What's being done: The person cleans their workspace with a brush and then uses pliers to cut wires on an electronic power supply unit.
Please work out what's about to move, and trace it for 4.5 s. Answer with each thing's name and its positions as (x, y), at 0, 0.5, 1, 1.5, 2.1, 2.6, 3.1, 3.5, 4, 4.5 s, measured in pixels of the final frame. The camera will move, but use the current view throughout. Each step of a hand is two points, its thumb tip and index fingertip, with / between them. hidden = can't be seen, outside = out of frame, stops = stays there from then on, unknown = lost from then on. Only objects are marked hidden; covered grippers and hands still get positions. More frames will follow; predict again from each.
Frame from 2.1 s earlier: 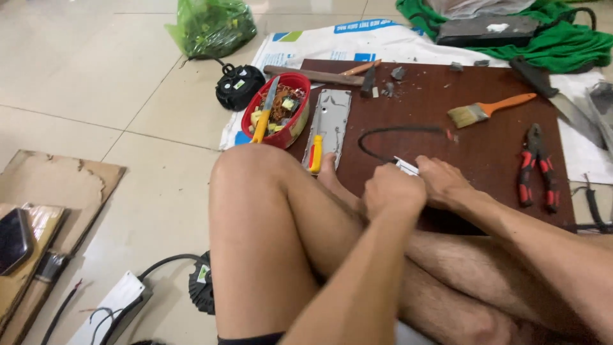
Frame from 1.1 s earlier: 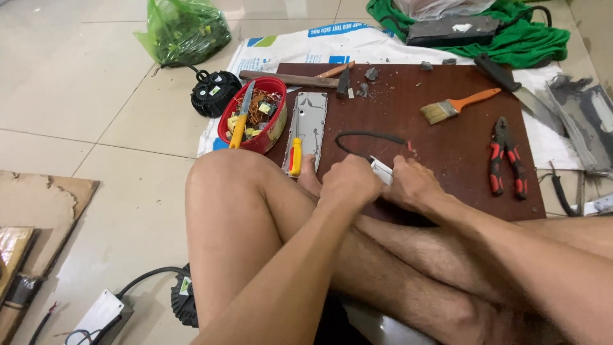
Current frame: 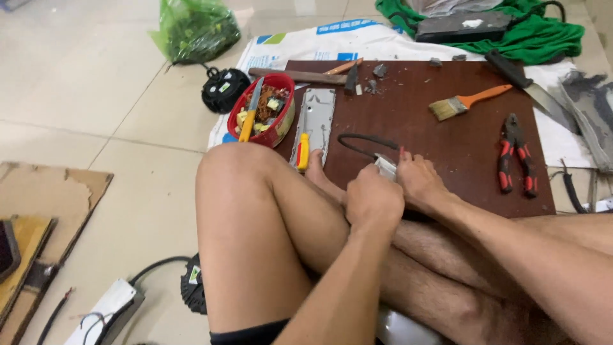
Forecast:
silver power supply unit with black cables: (388, 169) (375, 161) (386, 170) (381, 165) (385, 166) stops
left hand: (387, 180)/(377, 170) (400, 213)/(413, 165) (384, 183)/(376, 179) (384, 175)/(393, 167) (376, 181)/(373, 178) (371, 177)/(365, 184) (387, 171)/(400, 177) (373, 170)/(367, 181) (375, 188)/(372, 179) (388, 181)/(376, 174)
right hand: (397, 181)/(406, 169) (390, 183)/(402, 168) (394, 184)/(404, 170) (390, 185)/(406, 167) (391, 184)/(403, 167) (386, 182)/(403, 166) (399, 167)/(403, 168) (386, 180)/(402, 164) stops

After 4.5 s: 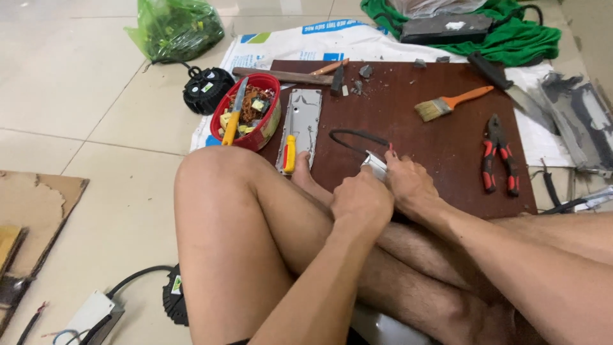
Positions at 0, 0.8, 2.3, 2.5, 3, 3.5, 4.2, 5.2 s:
silver power supply unit with black cables: (377, 168) (379, 169) (378, 167) (383, 168) (377, 162) (388, 153) (391, 148) (389, 146)
left hand: (379, 186)/(366, 178) (366, 187)/(360, 185) (366, 177)/(367, 173) (367, 182)/(370, 176) (364, 173)/(365, 167) (373, 162)/(374, 157) (373, 156)/(378, 153) (370, 156)/(372, 158)

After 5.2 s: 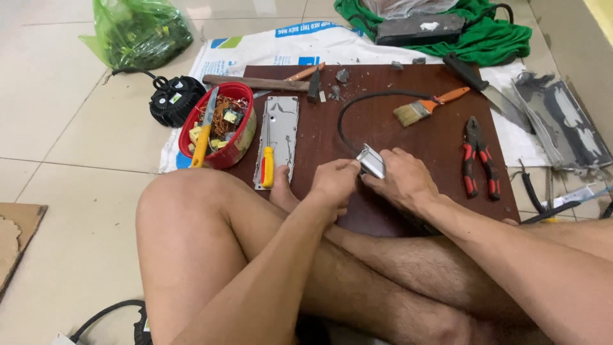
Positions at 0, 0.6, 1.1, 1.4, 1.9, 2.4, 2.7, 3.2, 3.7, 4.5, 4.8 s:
silver power supply unit with black cables: (374, 164) (401, 190) (401, 190) (401, 190) (401, 181) stops
red and black pliers: (477, 154) (473, 145) (423, 150) (361, 197) (335, 160) (335, 163) (344, 161) (333, 149) (338, 158) (346, 163) (346, 165)
screwdriver with wrapped wooden handle: hidden (320, 156) (341, 180) stops
left hand: (355, 165)/(357, 167) (320, 170)/(313, 170) (397, 138)/(388, 170) (376, 169)/(378, 183) (326, 163)/(315, 156) (321, 168)/(313, 162) (329, 173)/(318, 171) (323, 168)/(314, 166) (318, 167)/(312, 163) (330, 174)/(319, 174) (330, 185)/(321, 177)
right hand: (367, 179)/(385, 170) (448, 161)/(486, 151) (430, 149)/(418, 161) (381, 180)/(377, 179) (385, 188)/(408, 180) (383, 188)/(404, 180) stops

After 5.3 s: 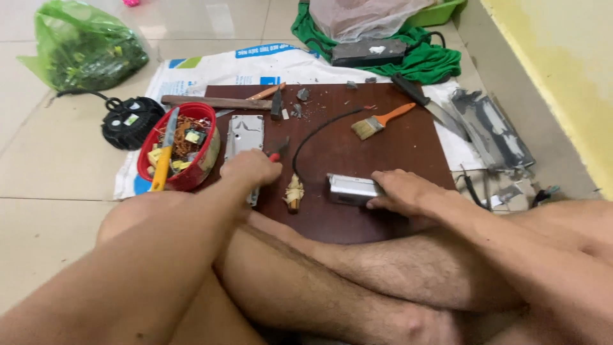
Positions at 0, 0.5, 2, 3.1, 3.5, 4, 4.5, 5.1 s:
silver power supply unit with black cables: (366, 191) (411, 184) (401, 201) (401, 202) (399, 202) (399, 197) (400, 201) (396, 201)
red and black pliers: (274, 156) (283, 169) stops
screwdriver with wrapped wooden handle: (294, 190) (299, 171) hidden hidden hidden hidden (349, 232) (336, 238)
left hand: (276, 162)/(256, 166) (302, 182)/(289, 181) (327, 228)/(319, 219) (323, 221)/(318, 218) (320, 221)/(317, 220) (329, 219)/(326, 223) (331, 220)/(324, 213) (330, 209)/(323, 211)
right hand: (372, 204)/(377, 189) (346, 189)/(360, 192) (343, 214)/(356, 199) (343, 213)/(352, 194) (341, 211)/(353, 197) (345, 211)/(352, 196) (345, 206)/(355, 192) (346, 209)/(355, 191)

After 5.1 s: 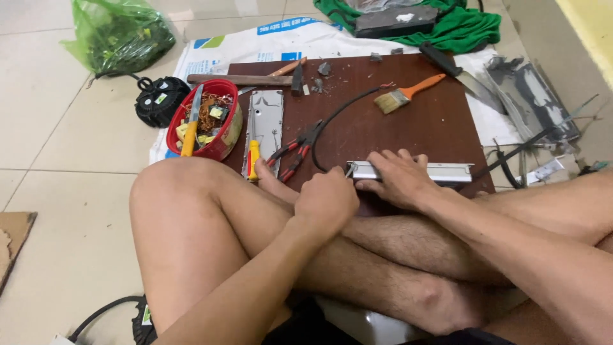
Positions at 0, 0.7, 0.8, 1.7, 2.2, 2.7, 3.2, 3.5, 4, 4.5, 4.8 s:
left hand: (348, 183)/(341, 187) (355, 174)/(344, 186) (353, 179)/(341, 185) (342, 179)/(337, 182) (330, 177)/(327, 179) (347, 182)/(336, 191) (350, 187)/(347, 191) (354, 177)/(346, 188) (337, 184)/(336, 182) (343, 185)/(342, 186) (352, 183)/(342, 187)

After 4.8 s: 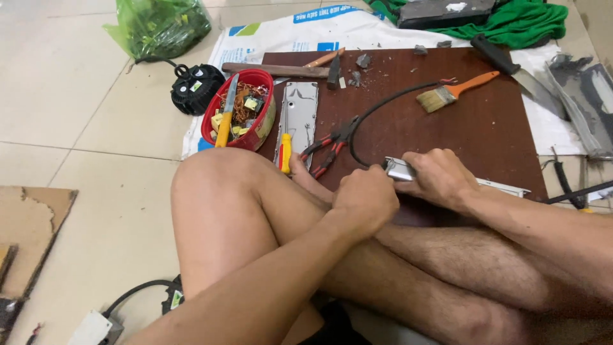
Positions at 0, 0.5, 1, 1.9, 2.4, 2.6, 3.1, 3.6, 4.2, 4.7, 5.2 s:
silver power supply unit with black cables: (454, 183) (453, 179) (454, 181) (452, 180) (453, 180) (452, 178) (452, 180) (430, 174) (425, 174) (427, 169) (428, 167)
screwdriver with wrapped wooden handle: hidden hidden (386, 169) (394, 169) (400, 169) (401, 167) (403, 168) (397, 174) (391, 165) hidden hidden
left hand: (386, 185)/(373, 188) (379, 184)/(374, 183) (383, 175)/(376, 184) (383, 186)/(377, 183) (404, 185)/(394, 190) (406, 181)/(399, 195) (403, 181)/(393, 189) (396, 183)/(380, 189) (400, 179)/(384, 189) (395, 183)/(381, 186) (395, 180)/(387, 187)
right hand: (397, 185)/(409, 170) (395, 185)/(408, 170) (399, 182)/(410, 167) (393, 180)/(409, 166) (400, 177)/(412, 169) (403, 177)/(413, 170) (406, 177)/(410, 166) (410, 186)/(417, 165) (406, 183)/(415, 168) stops

